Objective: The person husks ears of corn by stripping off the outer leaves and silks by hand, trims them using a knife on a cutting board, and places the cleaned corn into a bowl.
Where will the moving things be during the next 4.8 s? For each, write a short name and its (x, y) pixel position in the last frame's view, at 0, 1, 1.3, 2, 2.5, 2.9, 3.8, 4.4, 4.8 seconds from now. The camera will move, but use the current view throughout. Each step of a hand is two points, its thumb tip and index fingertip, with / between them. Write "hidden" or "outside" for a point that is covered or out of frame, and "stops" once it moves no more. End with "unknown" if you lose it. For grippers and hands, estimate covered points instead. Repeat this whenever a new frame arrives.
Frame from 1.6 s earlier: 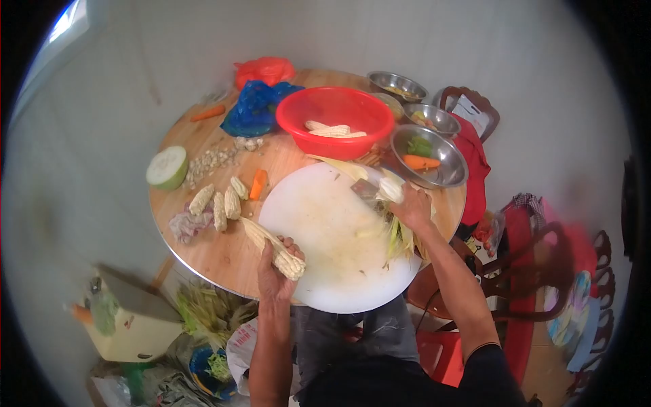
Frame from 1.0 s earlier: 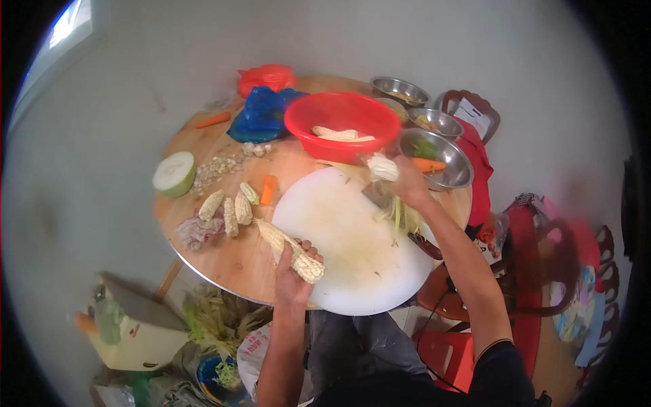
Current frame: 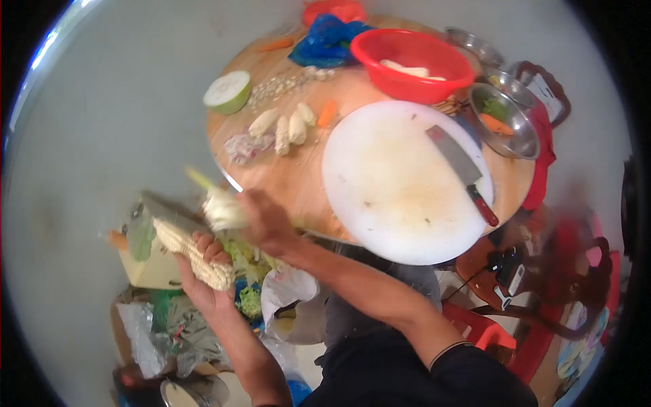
husked ear of corn: (193, 254) (332, 223) (356, 210) (442, 177) (452, 175) (445, 174) (440, 179) (438, 183) (449, 195)
left hand: (172, 254)/(191, 236) (302, 214)/(340, 194) (340, 213)/(358, 189) (461, 201)/(436, 168) (468, 191)/(447, 162) (455, 176)/(445, 168) (432, 165)/(444, 172) (429, 166)/(437, 165) (439, 177)/(450, 189)
right hand: (239, 225)/(239, 196) (466, 183)/(471, 170) (391, 235)/(398, 216) (460, 161)/(471, 162) (469, 144)/(472, 148) (472, 151)/(472, 154) (466, 172)/(474, 176) (466, 205)/(469, 206) (465, 156)/(468, 162)

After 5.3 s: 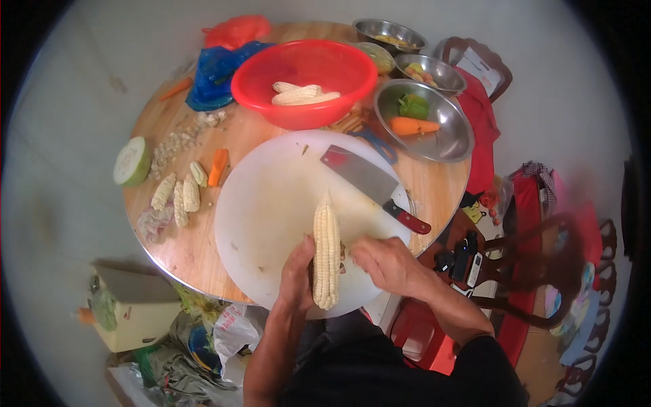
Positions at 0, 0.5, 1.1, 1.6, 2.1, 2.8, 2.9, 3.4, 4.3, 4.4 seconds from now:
husked ear of corn: (327, 254) (321, 248) (317, 245) (318, 241) (322, 246) (331, 262) stops
left hand: (305, 235)/(333, 235) (299, 232)/(322, 225) (291, 230)/(317, 229) (298, 232)/(311, 220) (298, 234)/(318, 223) (313, 241)/(340, 236) (314, 241)/(339, 234) (309, 235)/(331, 226) (313, 237)/(339, 237) (311, 235)/(339, 239)
right hand: (355, 257)/(360, 256) (350, 263)/(352, 259) (345, 267)/(355, 264) (353, 279)/(354, 276) (342, 273)/(347, 267) (341, 226)/(349, 223) (342, 234)/(350, 232) (344, 251)/(350, 247) (344, 217)/(346, 216) (351, 210)/(359, 218)

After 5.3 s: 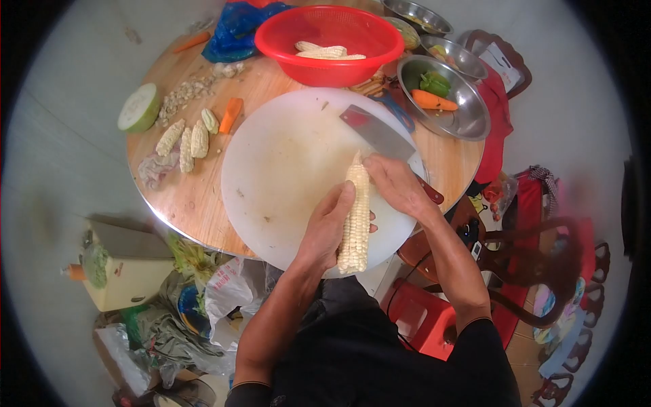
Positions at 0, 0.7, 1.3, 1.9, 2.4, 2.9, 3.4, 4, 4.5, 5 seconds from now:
husked ear of corn: (355, 216) (341, 211) (346, 212) (333, 206) (333, 212) (345, 219) (347, 222) (351, 228) (344, 222) (266, 223)
left hand: (348, 183)/(365, 189) (325, 178)/(354, 187) (328, 186)/(348, 184) (310, 183)/(333, 176) (309, 186)/(340, 184) (322, 190)/(349, 194) (334, 196)/(354, 189) (339, 199)/(365, 197) (324, 190)/(346, 186) (228, 188)/(263, 173)
right hand: (368, 162)/(372, 174) (383, 183)/(382, 192) (361, 206)/(371, 209) (377, 200)/(378, 201) (377, 194)/(379, 198) (377, 174)/(376, 179) (374, 165)/(377, 171) (369, 170)/(366, 175) (355, 212)/(365, 205) (367, 192)/(356, 204)

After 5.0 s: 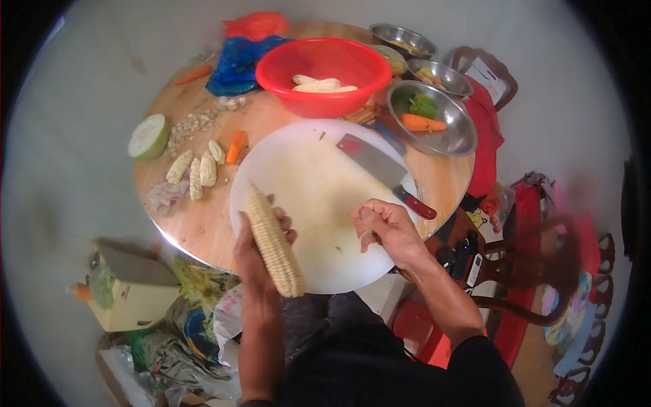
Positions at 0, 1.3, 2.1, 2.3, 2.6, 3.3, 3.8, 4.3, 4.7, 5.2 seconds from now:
husked ear of corn: (274, 242) (296, 207) (310, 203) (307, 207) (317, 203) (317, 210) (282, 231) (293, 240) (311, 225) (312, 224)
cleaver with red handle: (382, 172) (382, 172) (382, 172) (382, 172) (382, 172) (382, 172) (382, 172) (380, 167) (342, 189) (330, 199)
left hand: (240, 211)/(270, 198) (279, 219)/(278, 224) (293, 231)/(296, 246) (292, 216)/(293, 229) (290, 221)/(288, 230) (170, 242)/(158, 232) (288, 227)/(281, 194) (319, 245)/(310, 214) (318, 237)/(310, 215) (317, 234)/(310, 214)
right hand: (363, 211)/(354, 223) (302, 250)/(316, 208) (329, 235)/(339, 196) (326, 237)/(332, 198) (318, 258)/(327, 213) (334, 267)/(318, 235) (305, 281)/(309, 228) (397, 190)/(396, 176) (370, 219)/(375, 214) (358, 228)/(365, 225)

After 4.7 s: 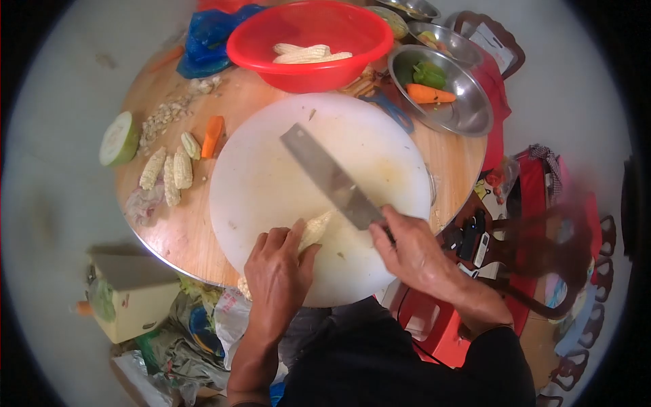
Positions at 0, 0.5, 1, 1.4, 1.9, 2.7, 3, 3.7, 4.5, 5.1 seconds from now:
husked ear of corn: (305, 236) (306, 237) (303, 236) (279, 258) (297, 261) (335, 240) (337, 245) (347, 233) (347, 211) (360, 30)
cleaver with red handle: (341, 188) (326, 205) (309, 204) (365, 161) (382, 171) stops
left hand: (314, 250)/(302, 224) (313, 246)/(303, 223) (316, 245)/(304, 221) (288, 255)/(280, 221) (268, 263)/(284, 216) (279, 228)/(288, 213) (260, 217)/(267, 206) (301, 253)/(308, 250) (288, 211)/(299, 223) (233, 237)/(249, 239)
right hand: (377, 229)/(384, 221) (362, 240)/(371, 234) (346, 246)/(352, 236) (394, 210)/(401, 199) (359, 241)/(364, 213) (355, 275)/(365, 238) (363, 277)/(372, 246) (366, 263)/(378, 234) (388, 209)/(353, 234) (372, 31)/(371, 53)

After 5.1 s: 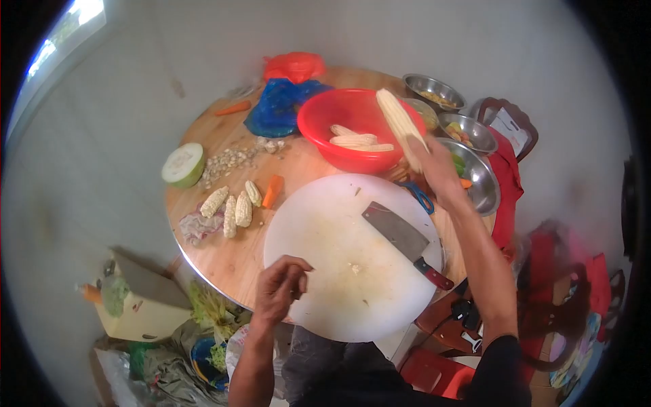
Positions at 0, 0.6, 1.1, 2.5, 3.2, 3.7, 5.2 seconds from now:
husked ear of corn: (403, 129) (377, 125) (375, 132) stops
ear of corn in green husk: hidden hidden hidden (239, 363) (287, 302) (353, 252) (342, 258)
white plastic bag with red print: (244, 351) (244, 351) (253, 348) (257, 376) stops
left hand: (297, 266)/(308, 270) (247, 375)/(258, 371) (228, 332)/(223, 325) (249, 364)/(238, 359) (305, 325)/(272, 301) (367, 279)/(338, 249) (344, 209)/(346, 213)
right hand: (412, 137)/(409, 151) (379, 135)/(388, 132) (394, 190)/(394, 175) (345, 327)/(342, 321) (307, 278)/(307, 277) (369, 226)/(368, 228) (353, 213)/(355, 213)

